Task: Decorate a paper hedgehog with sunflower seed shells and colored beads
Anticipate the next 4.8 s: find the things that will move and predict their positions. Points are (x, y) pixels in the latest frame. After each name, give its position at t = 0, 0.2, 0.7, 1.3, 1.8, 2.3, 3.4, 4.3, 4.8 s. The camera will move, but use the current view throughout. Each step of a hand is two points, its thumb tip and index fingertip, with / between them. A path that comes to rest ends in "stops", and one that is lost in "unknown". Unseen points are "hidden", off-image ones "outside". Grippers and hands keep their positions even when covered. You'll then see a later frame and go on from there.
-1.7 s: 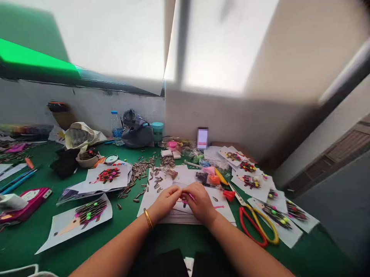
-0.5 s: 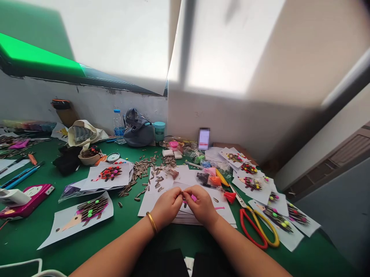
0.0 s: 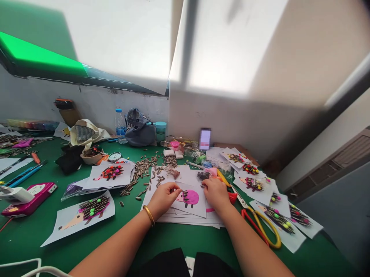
sunflower seed shell: (182, 190) (182, 190) (184, 192) (192, 199) (191, 200) stops
left hand: (181, 189)/(180, 193) (181, 190)/(181, 194) (183, 190)/(183, 199) (179, 208)/(181, 191) (180, 210)/(179, 198) stops
right hand: (207, 185)/(203, 184) (193, 190)/(190, 185) (188, 193)/(186, 193) (197, 200)/(195, 202) (194, 201)/(192, 203) (193, 201)/(191, 203) (206, 185)/(201, 183) (200, 177)/(198, 178) (199, 182)/(197, 180)

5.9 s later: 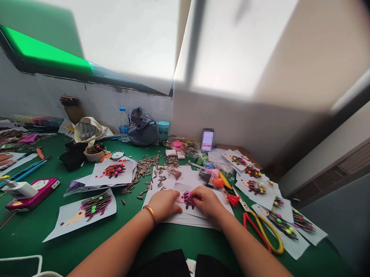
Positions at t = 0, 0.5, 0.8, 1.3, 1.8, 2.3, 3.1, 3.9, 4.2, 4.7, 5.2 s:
left hand: (181, 212)/(179, 199) (181, 211)/(179, 198) (181, 211)/(179, 199) (181, 211)/(179, 199) (181, 211)/(179, 199) (181, 211)/(179, 198) (174, 187)/(180, 185) (189, 193)/(187, 203) (191, 194)/(190, 205) (190, 194)/(187, 197) (191, 194)/(186, 201)
right hand: (194, 198)/(190, 199) (193, 199)/(188, 201) (193, 199)/(189, 197) (192, 198)/(188, 198) (192, 198)/(188, 199) (197, 193)/(191, 193) (199, 188)/(194, 188) (188, 200)/(184, 194) (189, 198)/(187, 196) (188, 198)/(185, 192) (190, 197)/(188, 195)

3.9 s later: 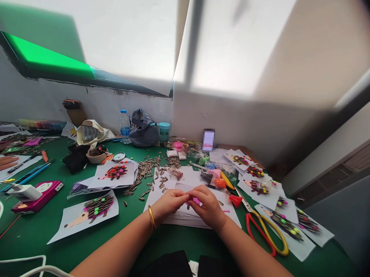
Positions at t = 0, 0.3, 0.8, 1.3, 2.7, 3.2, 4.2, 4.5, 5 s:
sunflower seed shell: hidden hidden hidden hidden (188, 195) (188, 195) (185, 191) (187, 194) (192, 188)
left hand: (191, 194)/(189, 204) (193, 195)/(192, 206) (192, 195)/(189, 198) (192, 195)/(188, 202) (187, 199)/(186, 205) (192, 199)/(189, 206) (186, 188)/(185, 199) (188, 191)/(189, 202) (184, 188)/(182, 197)
right hand: (190, 201)/(186, 195) (191, 199)/(188, 197) (190, 199)/(186, 193) (192, 198)/(190, 196) (190, 200)/(189, 201) (191, 199)/(188, 200) (202, 189)/(198, 185) (190, 198)/(187, 198) (196, 191)/(192, 188)

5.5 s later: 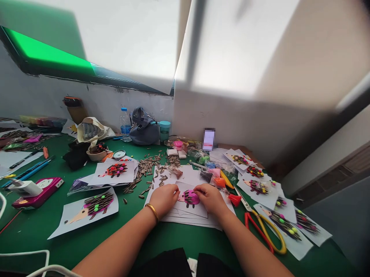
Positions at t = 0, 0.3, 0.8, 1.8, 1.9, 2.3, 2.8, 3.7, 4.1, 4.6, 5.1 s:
left hand: (178, 192)/(178, 193) (178, 192)/(177, 194) (178, 192)/(177, 194) (178, 193)/(177, 194) (178, 193)/(177, 194) (178, 193)/(177, 194) (178, 193)/(177, 194) (180, 198)/(187, 194) (179, 194)/(184, 190) stops
right hand: (198, 192)/(193, 192) (198, 194)/(192, 192) (194, 194)/(189, 193) (195, 192)/(191, 192) (195, 192)/(192, 193) (193, 193)/(189, 194) (192, 193)/(189, 195) (206, 182)/(203, 182) (211, 187)/(210, 188) (211, 184)/(210, 187) (211, 187)/(210, 188)

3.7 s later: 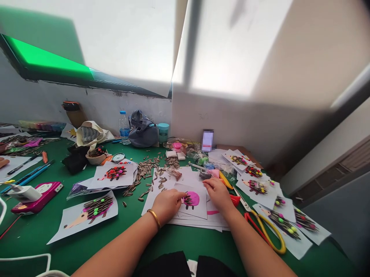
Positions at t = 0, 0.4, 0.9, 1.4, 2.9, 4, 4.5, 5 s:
left hand: (180, 199)/(187, 196) (178, 195)/(184, 192) (177, 193)/(182, 191) (178, 194)/(182, 192) (177, 193)/(182, 192) (177, 195)/(178, 196) stops
right hand: (205, 183)/(202, 183) (210, 188)/(210, 189) (210, 185)/(209, 188) (210, 189)/(209, 189) (211, 187)/(206, 187) (194, 192)/(188, 191) stops

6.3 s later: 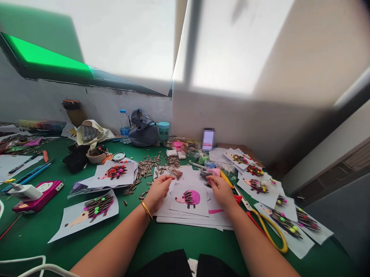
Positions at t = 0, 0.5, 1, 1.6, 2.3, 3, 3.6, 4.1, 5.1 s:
handful of sunflower seed shells: (165, 182) (164, 185) (164, 187) (173, 189) hidden hidden hidden hidden hidden
left hand: (172, 179)/(175, 179) (166, 179)/(168, 175) (170, 182)/(170, 176) (182, 185)/(180, 183) (188, 191)/(187, 195) (187, 192)/(187, 190) (164, 178)/(165, 179) (164, 180)/(164, 181) (183, 182)/(181, 185)
right hand: (211, 181)/(206, 178) (203, 191)/(196, 190) (207, 187)/(199, 183) (195, 190)/(190, 186) (190, 192)/(188, 192) (192, 192)/(189, 191) (206, 187)/(202, 187) (205, 187)/(200, 187) (192, 191)/(189, 185)

